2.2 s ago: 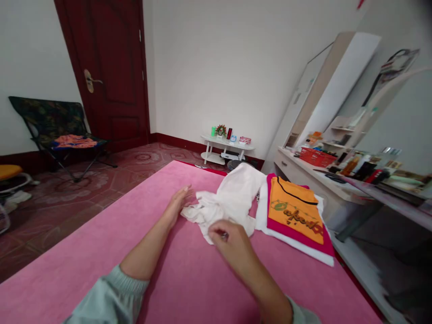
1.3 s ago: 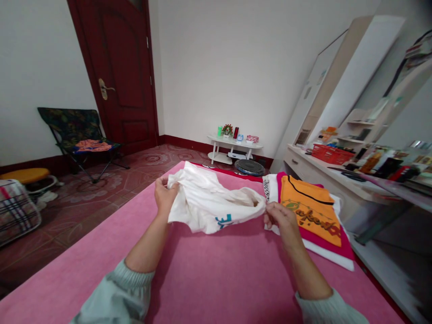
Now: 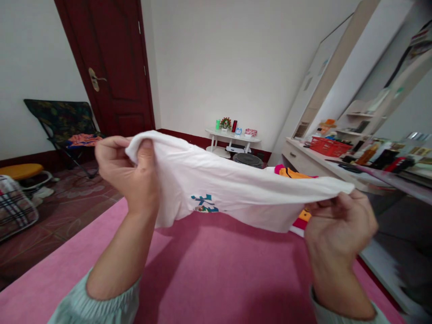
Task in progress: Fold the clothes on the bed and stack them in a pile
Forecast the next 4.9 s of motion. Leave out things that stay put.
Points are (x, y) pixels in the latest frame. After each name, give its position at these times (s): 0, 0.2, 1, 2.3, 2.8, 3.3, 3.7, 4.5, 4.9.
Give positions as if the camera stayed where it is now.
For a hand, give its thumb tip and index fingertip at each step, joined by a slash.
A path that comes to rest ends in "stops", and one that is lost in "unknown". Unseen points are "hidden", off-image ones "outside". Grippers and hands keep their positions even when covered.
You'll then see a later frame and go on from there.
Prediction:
white T-shirt with teal cartoon print: (223, 191) (204, 212) (237, 208) (167, 174) (174, 178) (172, 182) stops
orange shirt with black trim: (296, 176) (296, 176) (296, 176) (309, 196) (304, 191) (177, 255) (177, 256) (235, 255) (237, 210)
left hand: (152, 145)/(137, 146) (131, 142)/(118, 142) (150, 146)/(140, 142) (174, 204)/(177, 192) (176, 202)/(176, 190) (199, 213)/(198, 212) (189, 202)/(188, 208) (206, 231)/(209, 232) unknown
right hand: (330, 193)/(331, 195) (333, 184)/(331, 184) (350, 191)/(359, 187) (269, 178)/(272, 169) (286, 183)/(286, 190) (220, 240)/(214, 219) (233, 222)/(231, 222) (265, 229)/(265, 229) (341, 200)/(343, 204)

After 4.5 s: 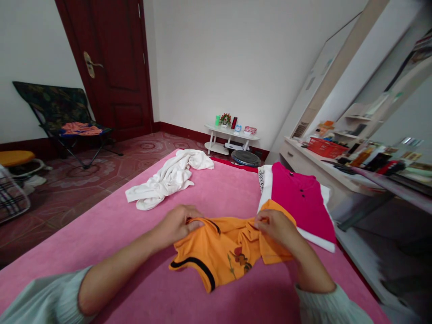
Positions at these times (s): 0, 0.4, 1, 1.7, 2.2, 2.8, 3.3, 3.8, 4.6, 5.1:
orange shirt with black trim: (229, 247) (234, 204) (219, 222) (237, 210) (205, 236) (174, 157) (173, 166) stops
magenta buttoned shirt: (301, 198) (301, 198) (301, 198) (301, 198) (301, 198) (301, 197) (294, 199) (292, 202) (204, 235) (210, 227)
right hand: (260, 223)/(260, 224) (336, 197)/(337, 201) (262, 211)/(255, 208) (304, 193)/(315, 195) (248, 247)/(243, 231) (272, 178)/(276, 171) (290, 187)/(295, 192) (293, 197)/(295, 198) (233, 216)/(233, 196) (262, 202)/(264, 201)

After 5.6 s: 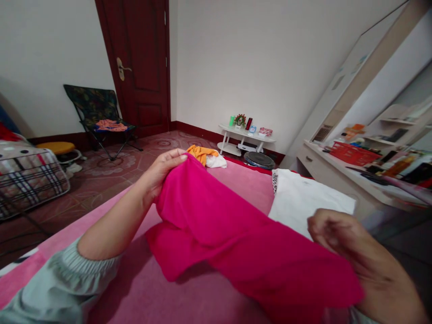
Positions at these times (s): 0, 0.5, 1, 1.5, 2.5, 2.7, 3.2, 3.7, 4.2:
magenta buttoned shirt: (236, 238) (206, 241) (240, 210) (248, 218) (209, 226) (215, 227) (211, 178) (183, 167) (183, 166)
white T-shirt with blue lettering: (307, 200) (307, 200) (307, 200) (307, 200) (307, 200) (307, 200) (307, 200) (309, 209) (285, 204)
left hand: (191, 158)/(188, 160) (196, 168)/(190, 169) (187, 169)/(187, 166) (238, 254)/(240, 246) unknown
right hand: (323, 227)/(315, 234) (226, 255)/(218, 245) (316, 200)/(322, 201) (304, 200)/(309, 203) (253, 227)/(259, 200) (255, 234)/(257, 209) (252, 183)/(250, 172) (318, 206)/(320, 211) (246, 233)/(246, 237)

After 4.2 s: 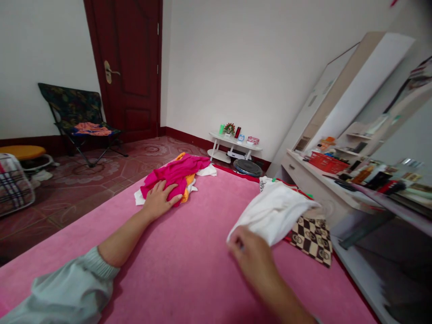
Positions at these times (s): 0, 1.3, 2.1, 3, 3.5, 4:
magenta buttoned shirt: (172, 176) (179, 197) stops
white T-shirt with blue lettering: (271, 213) (234, 239) (224, 258) (178, 176) (177, 178) (175, 182)
brown checkered garment with red panel: (312, 236) (312, 236) (312, 236) (286, 224) (272, 217) (228, 236)
left hand: (180, 195)/(176, 184) (165, 166)/(166, 162) (182, 273)/(195, 248) (182, 194)/(185, 183) (181, 192)/(184, 183) (217, 270)/(224, 239)
right hand: (236, 244)/(236, 248) (311, 215)/(312, 215) (271, 270)/(261, 240) unknown

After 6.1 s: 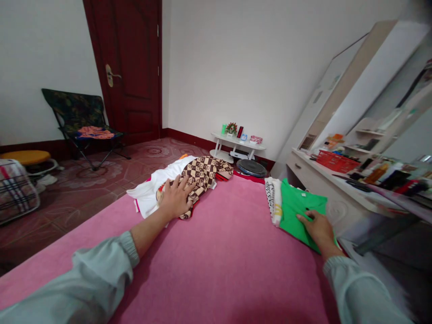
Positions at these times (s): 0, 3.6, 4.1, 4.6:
brown checkered garment with red panel: (197, 178) (197, 204) stops
green buttoned shirt: (302, 213) (205, 248) (191, 175) (194, 176)
left hand: (192, 201)/(196, 185) (146, 240)/(145, 237) (193, 200)/(190, 179) (193, 200)/(190, 179)
right hand: (300, 215)/(306, 216) (266, 231)/(260, 229) unknown

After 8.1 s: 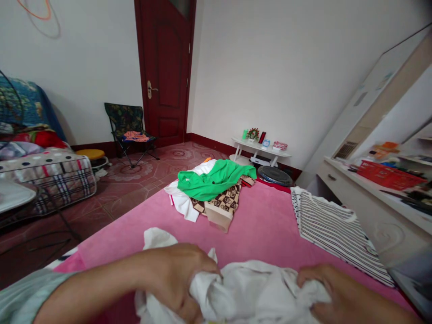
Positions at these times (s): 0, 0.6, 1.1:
white garment with pastel patches: (243, 293) (215, 177) (215, 178)
black-and-white striped shirt: (336, 234) (328, 226) (324, 222)
left hand: (196, 315)/(211, 293) (218, 199)/(219, 182) (217, 201)/(220, 183)

